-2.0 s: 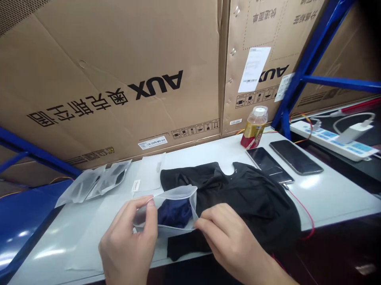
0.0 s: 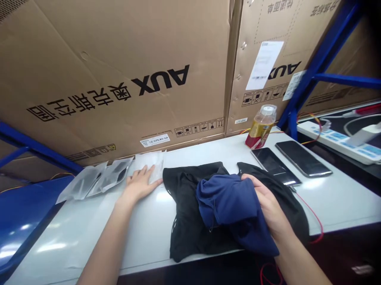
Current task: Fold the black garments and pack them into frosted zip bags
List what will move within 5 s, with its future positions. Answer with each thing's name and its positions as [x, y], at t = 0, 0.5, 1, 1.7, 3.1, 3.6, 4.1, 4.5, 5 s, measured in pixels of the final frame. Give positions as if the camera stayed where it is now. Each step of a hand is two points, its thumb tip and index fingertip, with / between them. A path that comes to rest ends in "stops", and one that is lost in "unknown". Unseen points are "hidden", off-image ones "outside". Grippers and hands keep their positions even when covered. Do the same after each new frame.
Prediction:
navy blue garment: [233, 207] [207, 204] [162, 209] [201, 196] [240, 176] [221, 224] [232, 220] [231, 212] [219, 214]
frosted zip bag: [146, 166] [157, 167] stops
left hand: [159, 173]/[152, 165] [180, 209]/[191, 194] [178, 226]/[185, 208] [197, 208]/[168, 185] [191, 193]/[209, 198] unknown
right hand: [242, 185]/[241, 178] [226, 179]/[225, 172] [156, 185]/[153, 193] [215, 198]/[210, 186] [317, 166]/[324, 171] [265, 201]/[257, 189] [254, 174]/[252, 170] [248, 169]/[244, 159] [242, 214]/[233, 190]

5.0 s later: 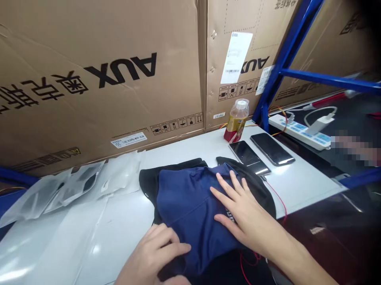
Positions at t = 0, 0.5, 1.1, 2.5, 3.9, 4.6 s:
navy blue garment: [196, 215] [196, 213] [202, 214] [204, 188] stops
frosted zip bag with printed label: [76, 185] [76, 185] [76, 185] [174, 193] [178, 199] [178, 221]
black garment with white logo: [80, 183] [80, 183] [80, 183] [175, 193] [180, 201] [188, 224]
left hand: outside/[193, 252] [195, 279]/[187, 268] [194, 221]/[189, 192] [157, 218]/[169, 201] [163, 218]/[167, 208] [177, 284]/[175, 206]
right hand: [218, 212]/[210, 189] [211, 224]/[205, 198] [210, 192]/[207, 173] [185, 201]/[179, 202] [201, 206]/[195, 212] [200, 218]/[184, 220]

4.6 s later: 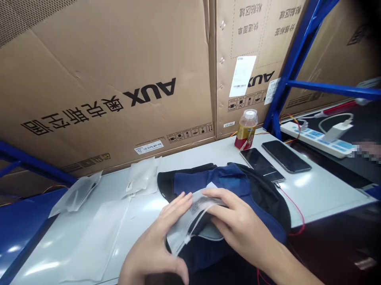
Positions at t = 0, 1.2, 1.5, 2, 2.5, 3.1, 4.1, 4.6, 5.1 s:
frosted zip bag with printed label: [193, 218] [203, 213] [203, 209] [201, 205] [202, 203] [196, 203] [191, 230] [188, 225] [187, 214]
black garment with white logo: [202, 222] [208, 215] [207, 222] [205, 226] [211, 231] [195, 222] [207, 254] [208, 243] [215, 236]
left hand: [196, 266]/[192, 201] [206, 247]/[207, 223] [202, 231]/[207, 228] [193, 224]/[200, 220] [206, 237]/[209, 221] [180, 217]/[186, 213] [179, 207]/[182, 196] [175, 204]/[179, 213] [169, 200]/[173, 204]
right hand: [215, 212]/[200, 212] [226, 217]/[218, 216] [224, 221]/[219, 229] [223, 221]/[221, 231] [224, 225]/[213, 220] [228, 218]/[217, 215] [226, 232]/[216, 235] [242, 234]/[232, 244] [252, 243]/[245, 256]

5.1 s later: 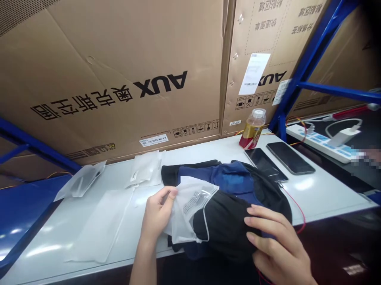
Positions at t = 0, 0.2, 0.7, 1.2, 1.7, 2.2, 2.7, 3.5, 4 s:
frosted zip bag with printed label: [189, 207] [191, 212] [171, 201] [143, 204] [103, 210] stops
black garment with white logo: [226, 223] [231, 217] [240, 208] [233, 200] [222, 200] [226, 197] [221, 210] [217, 202] [217, 201]
left hand: [175, 191]/[178, 196] [179, 194]/[182, 198] [157, 189]/[160, 193] unknown
right hand: [257, 235]/[250, 246] [251, 213]/[242, 211] [247, 198]/[256, 205] [237, 217]/[229, 196] [244, 204]/[246, 175] [269, 196]/[274, 172] unknown

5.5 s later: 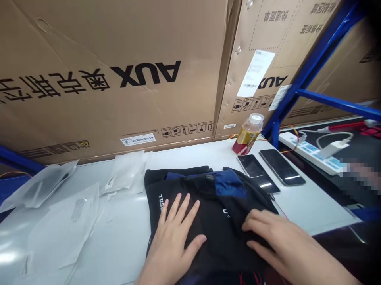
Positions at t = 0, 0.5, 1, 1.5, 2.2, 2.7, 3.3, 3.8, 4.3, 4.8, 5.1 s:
black garment with white logo: [214, 230] [207, 227] [205, 230] [208, 230] [208, 232] [205, 216] [214, 215] [222, 217] [191, 211] [196, 211] [196, 211]
left hand: [199, 234]/[201, 203] [174, 202]/[180, 187] [156, 202]/[161, 203] [161, 275]/[172, 253] [161, 256]/[166, 255] [160, 219]/[164, 206] [214, 225]/[215, 199] [214, 228]/[222, 206] [215, 239]/[223, 222] [190, 236]/[199, 226] [188, 238]/[198, 224]
right hand: [253, 230]/[247, 229] [209, 182]/[203, 176] [219, 194]/[215, 197] [267, 263]/[252, 253] [264, 269]/[247, 245] [247, 212]/[240, 195] [227, 228]/[215, 205] [257, 224]/[260, 208] [206, 211]/[202, 185] [217, 227]/[205, 208] [218, 227]/[211, 209]

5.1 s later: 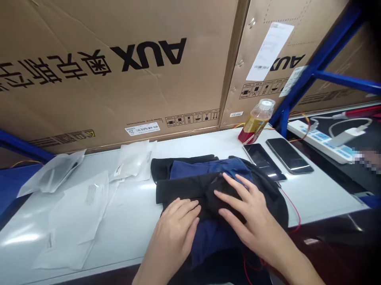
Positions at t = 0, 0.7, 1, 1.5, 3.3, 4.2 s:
frosted zip bag with printed label: [80, 209] [80, 209] [80, 209] [80, 209] hidden [167, 206]
black garment with white logo: [202, 196] [198, 188] [195, 209] [195, 201] [191, 207] [194, 186]
left hand: [195, 220]/[204, 208] [188, 227]/[200, 226] [179, 211]/[186, 195] [194, 205]/[195, 182] unknown
right hand: [225, 210]/[217, 194] [205, 197]/[209, 198] [207, 200]/[194, 186] [200, 200]/[192, 181] [197, 206]/[187, 185] [186, 213]/[181, 216]

